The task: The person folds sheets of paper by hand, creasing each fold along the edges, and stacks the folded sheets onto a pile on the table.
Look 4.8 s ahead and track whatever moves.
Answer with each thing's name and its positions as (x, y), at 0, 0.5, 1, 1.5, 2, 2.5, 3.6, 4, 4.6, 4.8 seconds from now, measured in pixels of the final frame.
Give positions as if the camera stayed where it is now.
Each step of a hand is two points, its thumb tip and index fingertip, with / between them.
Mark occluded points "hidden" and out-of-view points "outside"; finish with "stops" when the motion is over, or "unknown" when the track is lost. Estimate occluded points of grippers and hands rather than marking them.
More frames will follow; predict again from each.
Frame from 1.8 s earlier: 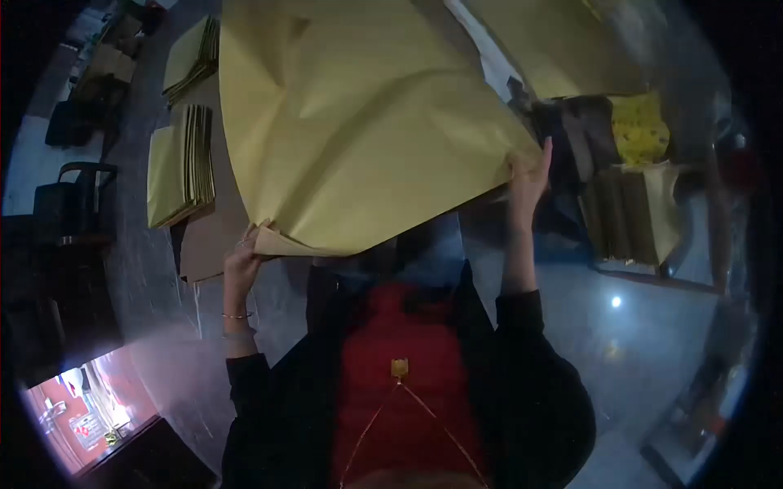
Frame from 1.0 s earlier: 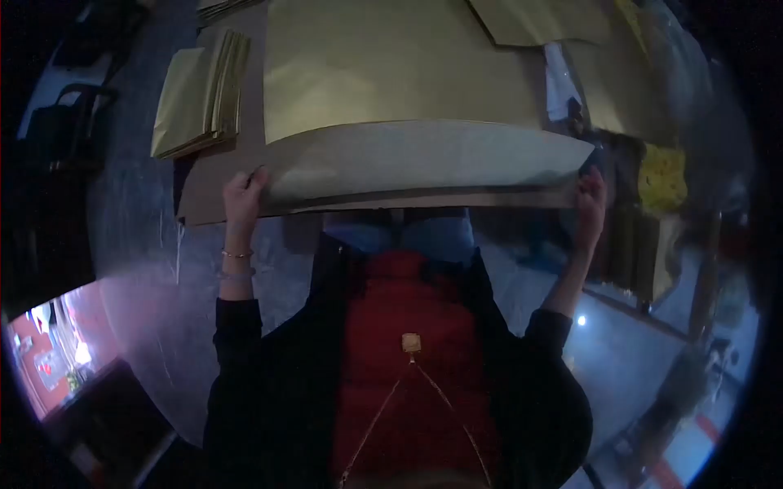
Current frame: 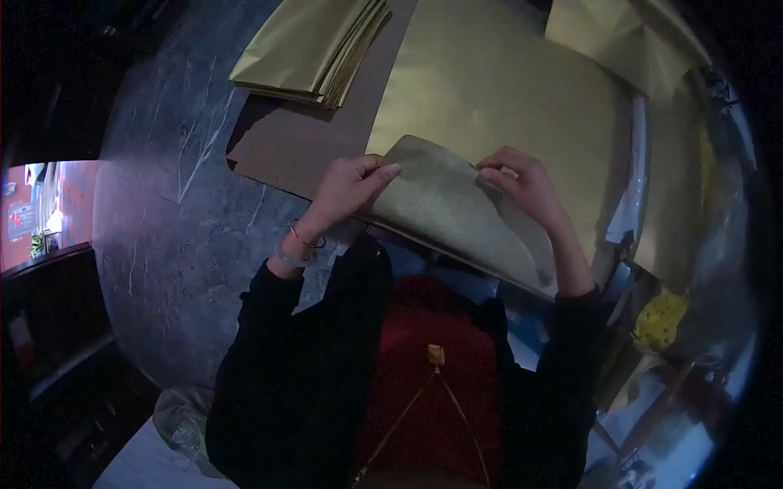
large gold paper sheet: (502, 122) (510, 122) (492, 118) (496, 108) (497, 105) (499, 104) (535, 127) (537, 149) (541, 143) (547, 142)
left hand: (395, 168)/(385, 174) (398, 167)/(380, 185) (384, 165)/(379, 174) (391, 170)/(383, 178) (396, 173)/(393, 168) (399, 174)/(396, 169) (375, 157)/(378, 154) (382, 123)/(378, 131) (363, 120)/(364, 125) (375, 124)/(375, 135)
right hand: (485, 173)/(482, 166) (456, 178)/(465, 177) (457, 188)/(451, 172) (457, 170)/(463, 167) (464, 170)/(462, 163) (465, 172)/(466, 161) (594, 287)/(591, 282) (598, 250)/(591, 246) (607, 246)/(599, 243) (604, 243)/(596, 245)

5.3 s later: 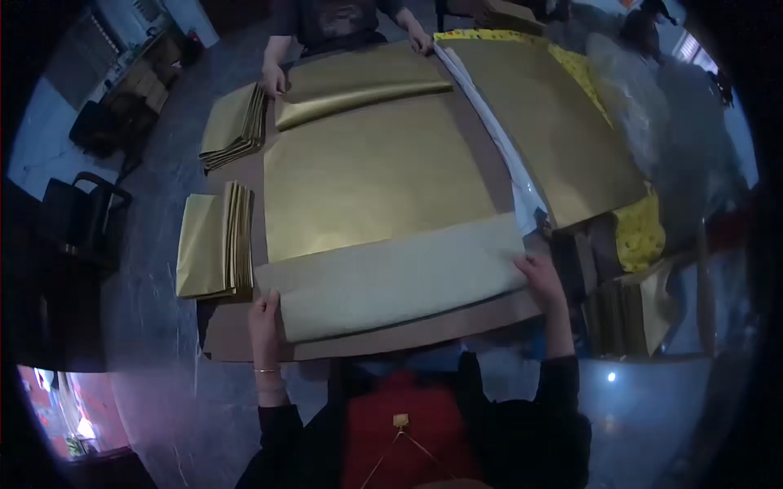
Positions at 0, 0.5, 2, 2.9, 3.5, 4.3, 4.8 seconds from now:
large gold paper sheet: (382, 208) (337, 199) (365, 194) (342, 191) (346, 190) (346, 213) (344, 215)
left hand: (270, 291)/(279, 295) (38, 161)/(59, 135) (199, 98)/(204, 95) (198, 164)/(201, 161) (241, 226)/(249, 207) (247, 260)/(261, 248) (249, 269)/(263, 261)
right hand: (519, 251)/(513, 255) (692, 96)/(687, 76) (499, 5)/(489, 8) (477, 79)/(472, 73) (487, 142)/(479, 139) (473, 180)/(468, 175) (469, 176)/(463, 171)

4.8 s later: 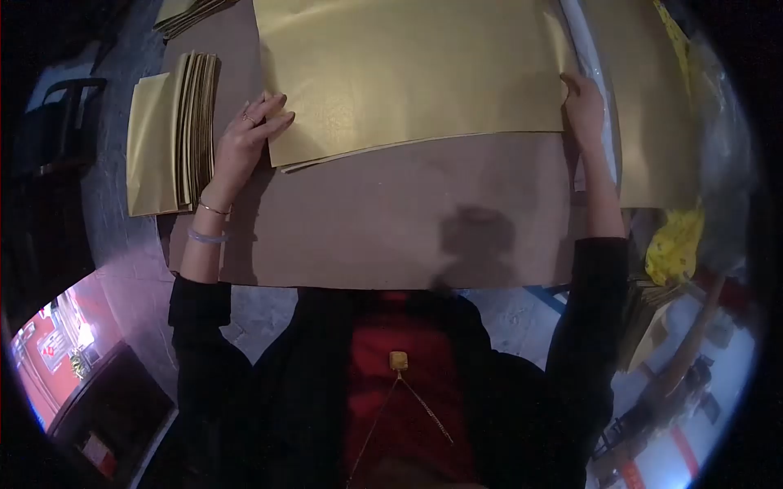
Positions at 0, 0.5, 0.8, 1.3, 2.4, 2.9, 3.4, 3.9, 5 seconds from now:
large gold paper sheet: (416, 67) (412, 69) (415, 74) (418, 69) (417, 71) (423, 70) (422, 70) (423, 70) (433, 68)
left hand: (266, 123)/(288, 113) (265, 130)/(288, 123) (273, 127)/(290, 120) (438, 147)/(442, 112) unknown
right hand: (570, 81)/(564, 72) (573, 83)/(564, 70) (574, 89)/(565, 71) (576, 94)/(567, 73) (573, 86)/(566, 73) (574, 88)/(566, 73) (574, 88)/(567, 72) (574, 84)/(569, 72) (583, 90)/(584, 68)

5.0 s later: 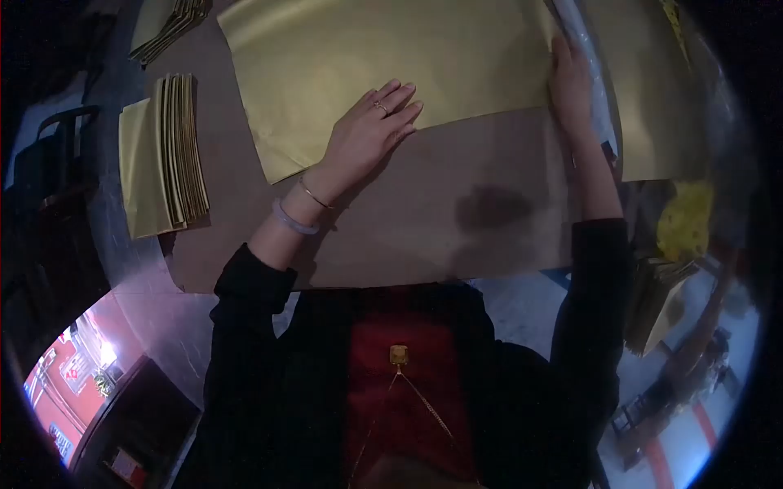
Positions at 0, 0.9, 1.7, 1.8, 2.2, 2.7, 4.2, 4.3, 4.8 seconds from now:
large gold paper sheet: (391, 59) (374, 58) (386, 57) (385, 58) (386, 55) (377, 42) (362, 38) (370, 39) (372, 38)
right hand: (558, 57)/(556, 34) (547, 94)/(541, 80) (542, 89)/(542, 70) (545, 89)/(545, 70) (546, 87)/(546, 67) (465, 117)/(455, 90) unknown

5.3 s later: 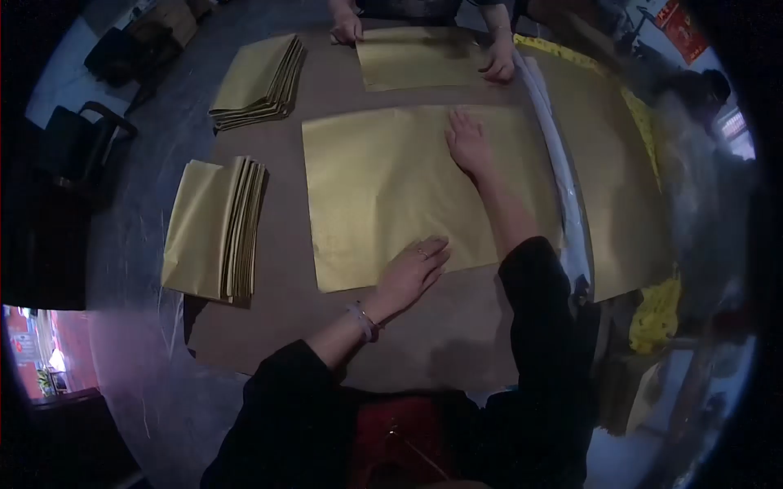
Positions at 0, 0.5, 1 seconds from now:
large gold paper sheet: (428, 189) (414, 183) (423, 190)
left hand: (441, 270)/(446, 252) (434, 269)/(431, 256) (432, 274)/(432, 256)
right hand: (449, 130)/(455, 111) (340, 133)/(354, 110) (298, 145)/(299, 124)

